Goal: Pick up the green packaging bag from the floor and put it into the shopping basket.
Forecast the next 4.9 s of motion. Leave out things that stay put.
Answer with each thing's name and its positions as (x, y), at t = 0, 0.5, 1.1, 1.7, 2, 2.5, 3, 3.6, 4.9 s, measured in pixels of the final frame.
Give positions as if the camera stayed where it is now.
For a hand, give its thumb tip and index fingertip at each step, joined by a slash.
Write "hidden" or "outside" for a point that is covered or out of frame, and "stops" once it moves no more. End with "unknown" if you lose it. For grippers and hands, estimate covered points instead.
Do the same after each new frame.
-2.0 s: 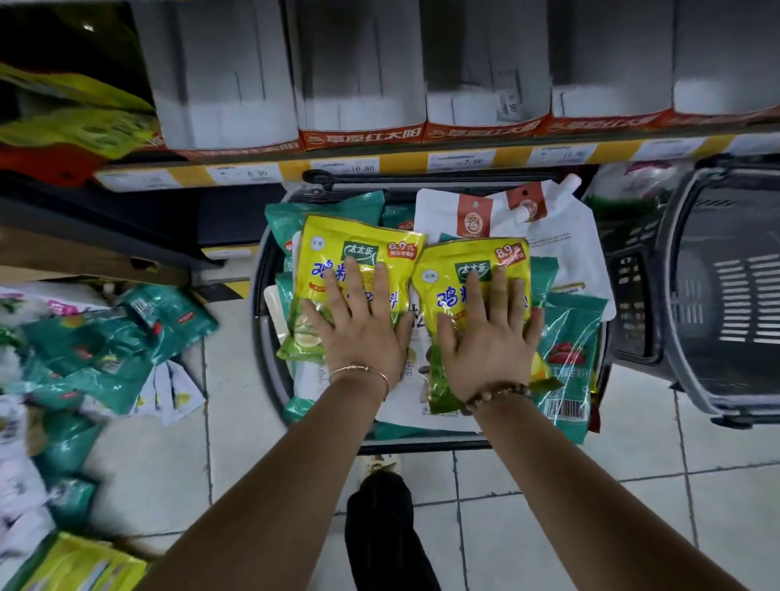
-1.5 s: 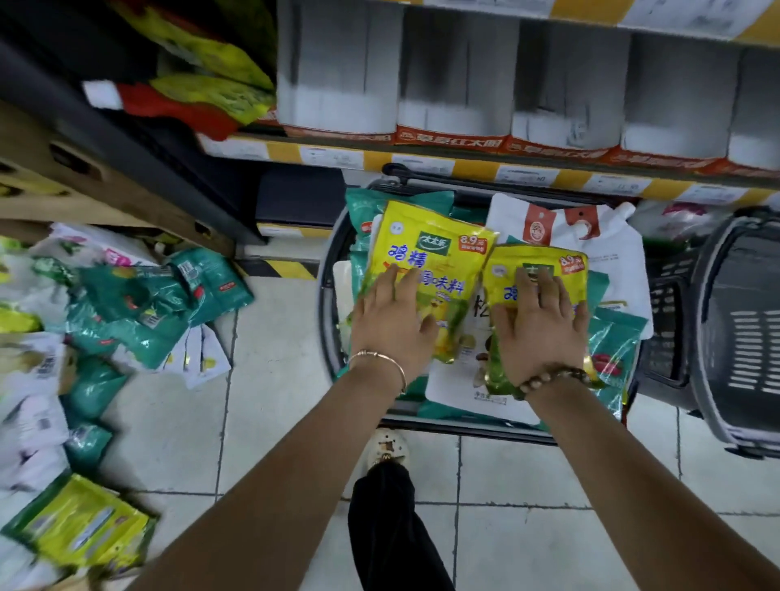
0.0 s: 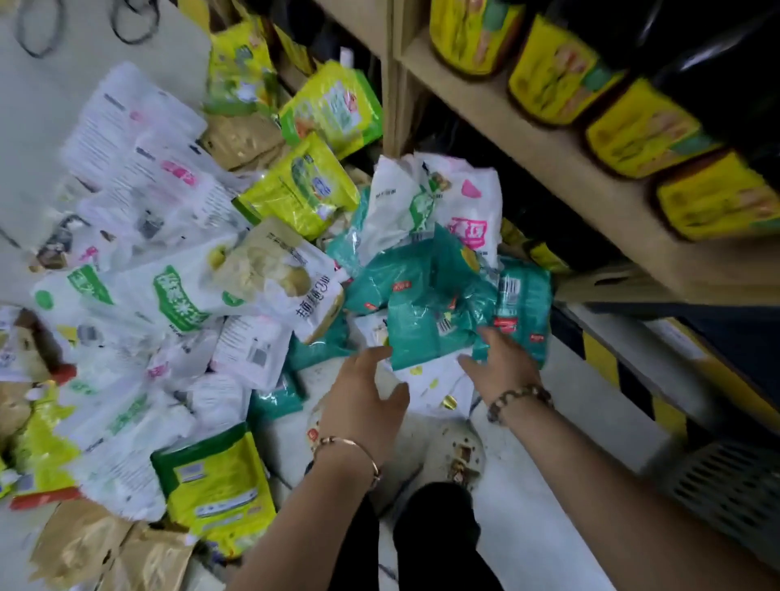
green corn starch bag with yellow label: (463, 280) (463, 279) (437, 339) (436, 337) (430, 328) (433, 356) (562, 529) outside outside
green sweet potato starch bag with barcode: (517, 311) (517, 311) (517, 311) (510, 314) (509, 318) (576, 357) outside outside outside
small white spouted mushroom pouch: hidden hidden hidden hidden hidden (601, 356) (553, 348) stops
left hand: (399, 378)/(391, 343) (394, 342)/(391, 321) (435, 338)/(432, 321) (428, 316)/(431, 321) (424, 306)/(423, 317) (424, 324)/(426, 338) (571, 476)/(570, 484) outside outside
right hand: (456, 347)/(478, 320) (461, 304)/(468, 300) (466, 334)/(457, 347) (519, 292)/(546, 311) (541, 306)/(543, 321) (597, 366)/(587, 368) outside outside outside

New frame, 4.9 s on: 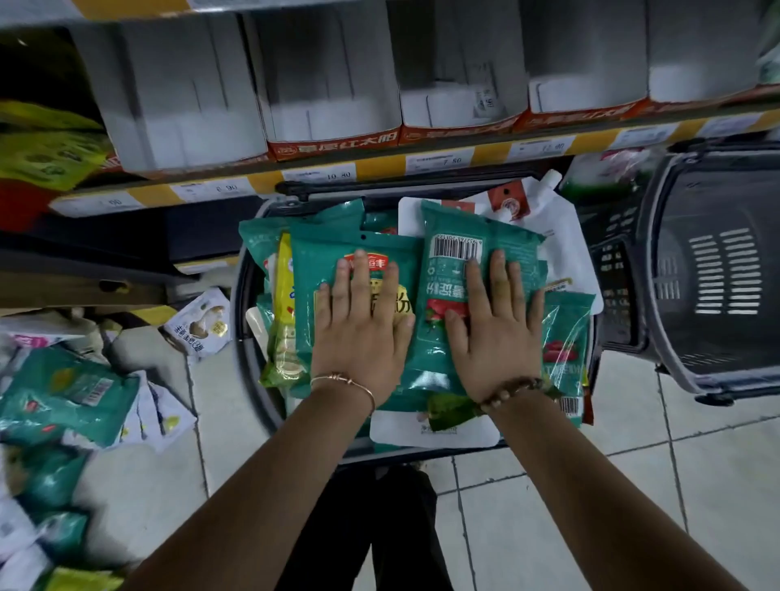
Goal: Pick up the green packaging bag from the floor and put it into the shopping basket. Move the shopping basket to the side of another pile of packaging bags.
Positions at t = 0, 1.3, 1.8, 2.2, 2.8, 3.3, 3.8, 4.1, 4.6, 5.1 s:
green sweet potato starch bag with barcode: (469, 292) (475, 274) stops
gray plastic shopping basket: (719, 268) (719, 268) (719, 268) (719, 268) (719, 268) (719, 268) (742, 266) (644, 270) (629, 271) outside

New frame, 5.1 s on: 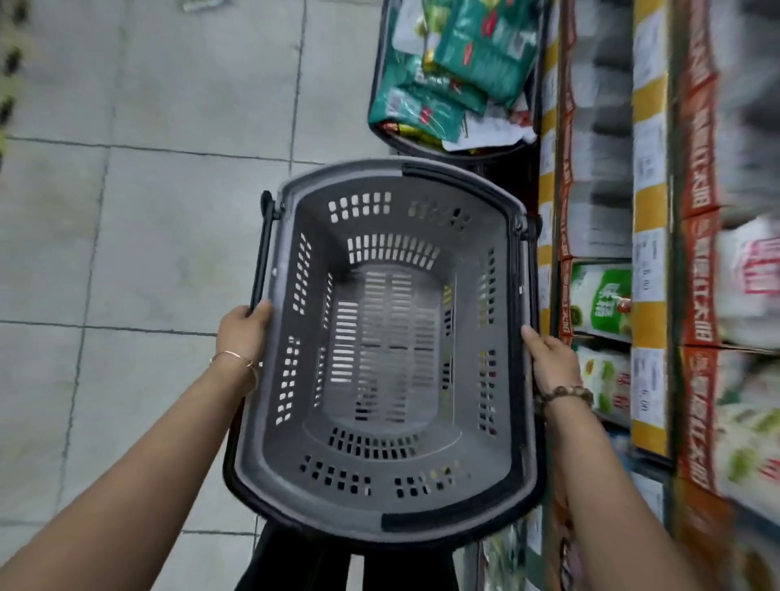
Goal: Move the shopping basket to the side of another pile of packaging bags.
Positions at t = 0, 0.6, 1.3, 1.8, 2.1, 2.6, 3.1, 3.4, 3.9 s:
gray plastic shopping basket: (390, 351) (324, 277) (219, 63) outside outside outside outside outside (337, 55)
left hand: (263, 298)/(263, 321) outside/(15, 305) outside outside outside outside outside outside outside
right hand: (525, 326)/(526, 356) (465, 200)/(463, 245) outside outside outside outside outside outside outside

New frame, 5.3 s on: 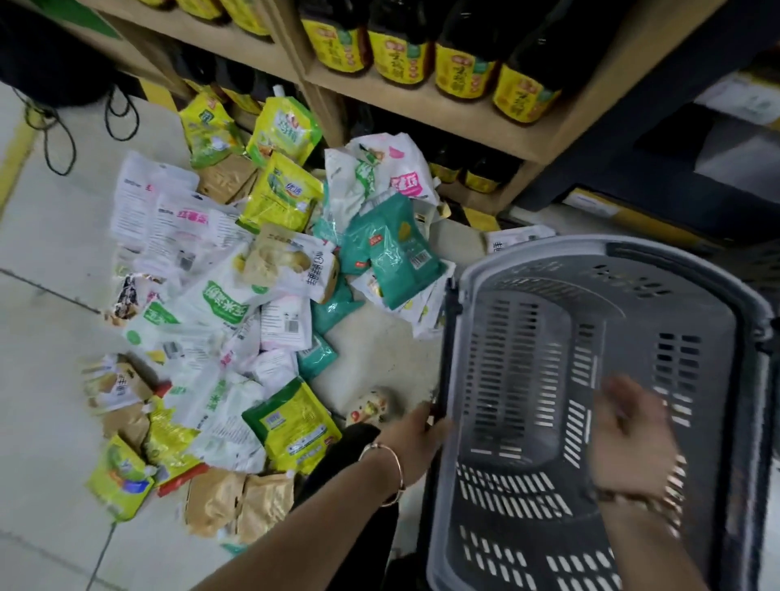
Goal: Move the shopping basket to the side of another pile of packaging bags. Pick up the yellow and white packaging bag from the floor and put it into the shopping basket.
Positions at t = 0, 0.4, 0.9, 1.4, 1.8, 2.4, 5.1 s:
gray plastic shopping basket: (585, 414) (548, 383) stops
yellow bag with dark green edge: (292, 426) (292, 426) (295, 436) (309, 429) (313, 425) (261, 459) (496, 355)
white starch bag with pink lettering: (286, 320) (286, 320) (286, 320) (283, 321) (286, 323) (312, 339) (541, 356)
left hand: (444, 418)/(433, 422) (312, 417)/(311, 409) (283, 437)/(265, 432) (300, 428)/(294, 421) (306, 417)/(300, 427) (240, 447)/(236, 458) (499, 367)/(489, 363)
right hand: (600, 396)/(612, 380) (339, 339)/(342, 315) (320, 368)/(322, 357) (289, 315)/(313, 312) (291, 312)/(305, 319) (320, 339)/(340, 322) (564, 380)/(577, 367)

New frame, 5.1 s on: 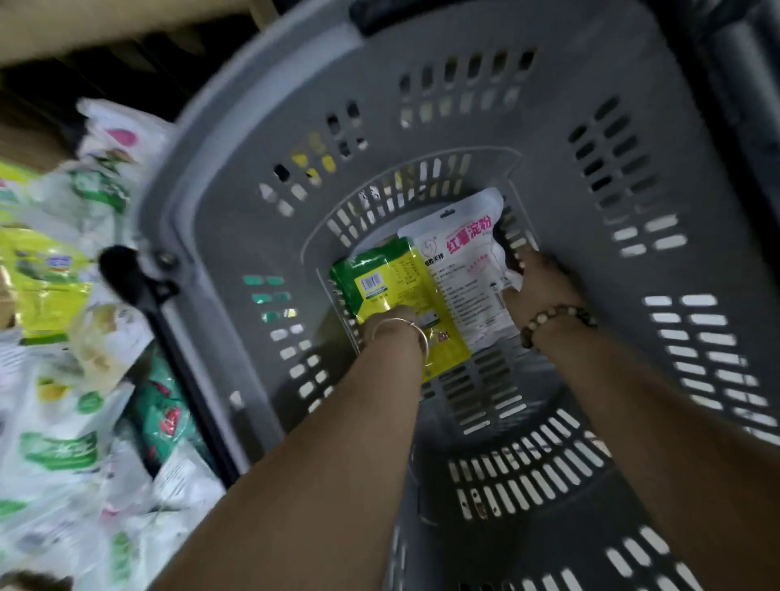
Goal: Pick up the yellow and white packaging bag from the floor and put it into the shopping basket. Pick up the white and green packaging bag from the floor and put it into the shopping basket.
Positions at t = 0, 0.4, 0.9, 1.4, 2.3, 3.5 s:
yellow bag with dark green edge: (400, 305) (382, 293) stops
white and beige seasoning pouch: (107, 339) (107, 339) (107, 339) (107, 339) (160, 326) outside
green starch bag with red logo: (216, 253) (216, 253) (216, 253) (216, 253) (234, 258) outside
left hand: (406, 318)/(400, 320) (325, 354)/(278, 337) outside (97, 400)/(84, 366) (157, 330)/(123, 310) outside
right hand: (506, 281)/(513, 254) (430, 248)/(439, 198) outside (191, 304)/(201, 283) (224, 257)/(261, 229) outside

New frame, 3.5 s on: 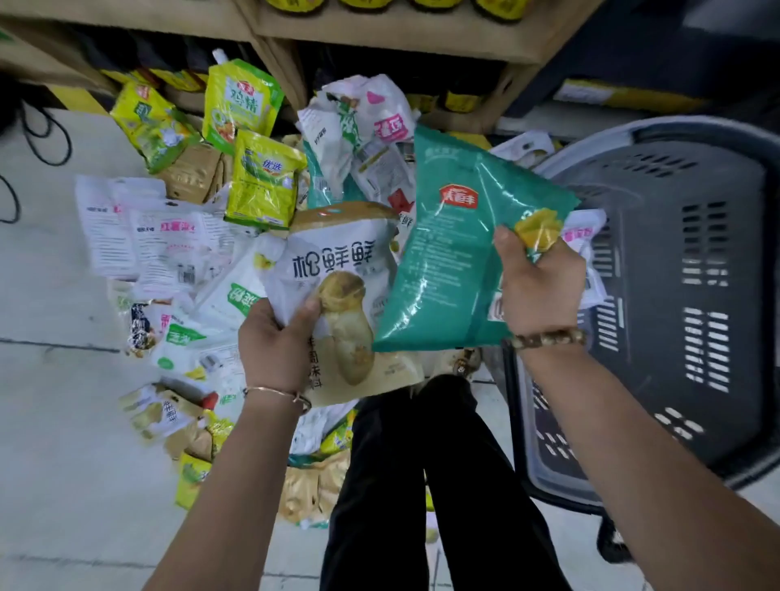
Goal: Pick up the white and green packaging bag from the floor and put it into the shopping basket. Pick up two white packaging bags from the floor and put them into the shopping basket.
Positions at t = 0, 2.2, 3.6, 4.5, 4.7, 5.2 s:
white and beige seasoning pouch: (341, 305) (527, 312) hidden hidden hidden hidden
green starch bag with red logo: (469, 244) (575, 325) hidden hidden hidden hidden
white mushroom seasoning packet with red tab: (418, 240) (418, 240) (418, 240) (400, 235) (422, 230) (371, 267)
white mushroom seasoning packet with red tab: hidden hidden (397, 230) (397, 230) (397, 230) (432, 225)
left hand: (312, 298)/(304, 309) (552, 328)/(536, 328) (385, 253)/(379, 239) (361, 244)/(364, 235) (371, 240)/(370, 234) (384, 264)/(378, 256)
right hand: (501, 226)/(501, 250) (599, 335)/(598, 332) (431, 253)/(439, 246) (431, 216)/(439, 214) (447, 220)/(446, 211) (423, 235)/(427, 241)

